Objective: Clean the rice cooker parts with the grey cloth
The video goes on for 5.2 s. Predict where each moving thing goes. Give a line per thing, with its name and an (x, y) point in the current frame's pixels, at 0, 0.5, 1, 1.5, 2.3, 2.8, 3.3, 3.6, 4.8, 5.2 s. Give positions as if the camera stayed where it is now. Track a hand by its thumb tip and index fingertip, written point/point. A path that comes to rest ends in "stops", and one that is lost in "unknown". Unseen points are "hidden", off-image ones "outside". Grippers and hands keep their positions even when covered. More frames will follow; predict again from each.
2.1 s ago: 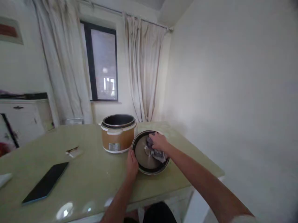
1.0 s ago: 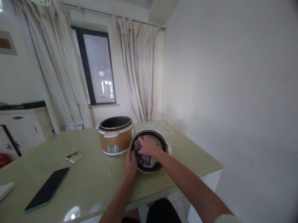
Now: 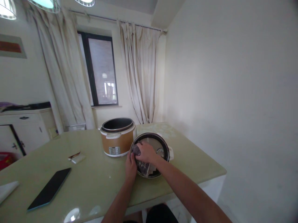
grey patterned cloth: (142, 160) (157, 161) (144, 162) (155, 158) (154, 155) (141, 164) (149, 148) (141, 163) (147, 150) (146, 164)
right hand: (135, 157)/(137, 147) (154, 161)/(150, 151) (138, 162)/(135, 152) (154, 154)/(149, 145) (156, 153)/(149, 144) (139, 169)/(134, 152) (149, 146)/(142, 138) (140, 165)/(135, 150) (147, 146)/(147, 139) (148, 166)/(143, 155)

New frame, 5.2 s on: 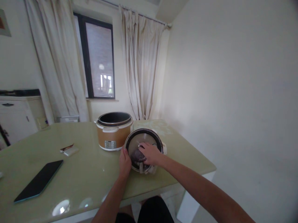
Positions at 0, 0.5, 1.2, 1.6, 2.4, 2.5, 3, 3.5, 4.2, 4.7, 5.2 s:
grey patterned cloth: (142, 159) (135, 150) (149, 134) (129, 149) (138, 160) (142, 162) (143, 164) (144, 145) (146, 145) (142, 161) (149, 160)
left hand: (125, 149)/(126, 145) (125, 149)/(126, 144) (127, 148)/(127, 142) (125, 149)/(129, 148) (123, 149)/(127, 144) (126, 148)/(127, 144) (129, 149)/(129, 144) (128, 149)/(127, 143) (128, 149)/(126, 144) (126, 149)/(126, 145) (140, 156)/(142, 146)
right hand: (143, 162)/(139, 151) (133, 151)/(133, 141) (151, 133)/(152, 125) (128, 152)/(123, 141) (137, 161)/(132, 151) (144, 163)/(136, 156) (141, 164)/(134, 159) (143, 141)/(138, 134) (146, 137)/(142, 135) (139, 168)/(134, 153) (161, 145)/(163, 142)

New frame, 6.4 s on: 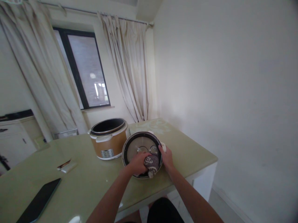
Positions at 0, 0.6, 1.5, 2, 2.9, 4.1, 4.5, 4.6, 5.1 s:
round rice cooker lid: (142, 155) (143, 148) (141, 150) (140, 149) (141, 148) (154, 133) (151, 126) stops
grey patterned cloth: (151, 164) (144, 149) (154, 152) (156, 155) (144, 159) (127, 157) (131, 158) stops
left hand: (147, 169)/(152, 156) (137, 152)/(140, 141) (154, 156)/(153, 149) (151, 163)/(155, 150) (134, 159)/(142, 155) (120, 164)/(124, 152) (122, 166)/(128, 153) stops
right hand: (159, 145)/(159, 145) (159, 147)/(160, 144) (164, 145)/(156, 147) (162, 144)/(157, 147) (162, 144)/(159, 148) (166, 136)/(164, 137) (161, 131)/(160, 134) (161, 131)/(160, 134) (163, 133)/(165, 135)

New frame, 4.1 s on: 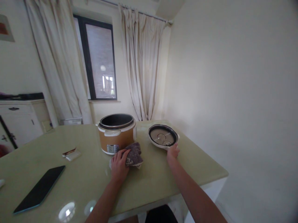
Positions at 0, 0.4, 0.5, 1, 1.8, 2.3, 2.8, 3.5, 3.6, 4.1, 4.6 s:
round rice cooker lid: (163, 136) (160, 128) (159, 128) (163, 128) stops
grey patterned cloth: (132, 155) (135, 158) (135, 157) (135, 158) (140, 156) (140, 157) (140, 157) (162, 147) (169, 145) (186, 139) (184, 139)
inner cooking pot with black lining: (117, 123) (117, 123) (117, 123) (117, 123) (117, 123) (117, 123) (117, 120) (144, 130) (143, 140) (148, 163) (149, 163)
left hand: (124, 162)/(130, 150) (126, 164)/(133, 151) (125, 164)/(133, 151) (125, 164)/(133, 152) (134, 130)/(135, 126) (128, 124)/(121, 128) (126, 117)/(121, 121) (143, 124)/(134, 131) (148, 141)/(139, 148) (155, 173)/(149, 177) (155, 174)/(149, 178)
right hand: (173, 140)/(170, 141) (168, 134)/(166, 137) (168, 134)/(166, 137) (170, 137)/(171, 139) (145, 161)/(145, 148) (144, 162)/(145, 149) (144, 162)/(145, 149) (169, 143)/(166, 142) (176, 144)/(172, 142) (196, 140)/(187, 135) (194, 140)/(185, 136)

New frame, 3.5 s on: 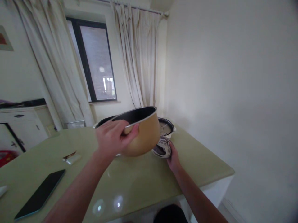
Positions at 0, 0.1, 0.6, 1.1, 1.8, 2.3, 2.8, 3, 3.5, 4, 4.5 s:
grey patterned cloth: (162, 147) (169, 145) (186, 137) (184, 137) (150, 138) (148, 136) (136, 137) (136, 138) (142, 140) (144, 138) (158, 154)
inner cooking pot with black lining: (136, 131) (135, 143) (143, 166) (146, 166) (146, 168) (146, 168) (146, 168) (146, 168) (146, 168) (146, 168) (147, 165)
left hand: (135, 125)/(126, 133) (142, 143)/(132, 151) (152, 176)/(145, 181) (153, 177)/(147, 181) (149, 138)/(151, 135) (139, 120)/(139, 118) (137, 108)/(135, 112) (136, 108)/(133, 112) (127, 111)/(123, 117) (144, 108)/(148, 113) (149, 159)/(146, 164)
right hand: (168, 142)/(165, 141) (176, 143)/(172, 141) (197, 138)/(187, 133) (194, 139)/(185, 135) (163, 131)/(155, 130) (166, 123)/(163, 128) (143, 138)/(143, 124) (142, 136)/(145, 123) (160, 116)/(157, 117) (145, 117)/(148, 108) (164, 142)/(167, 137)

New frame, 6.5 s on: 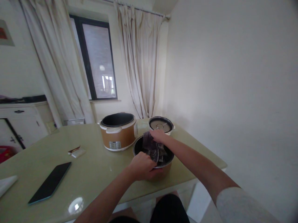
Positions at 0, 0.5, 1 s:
grey patterned cloth: (153, 147) (151, 148) (166, 149)
right hand: (153, 140)/(150, 134) (149, 141)/(147, 136) (173, 146)/(172, 145)

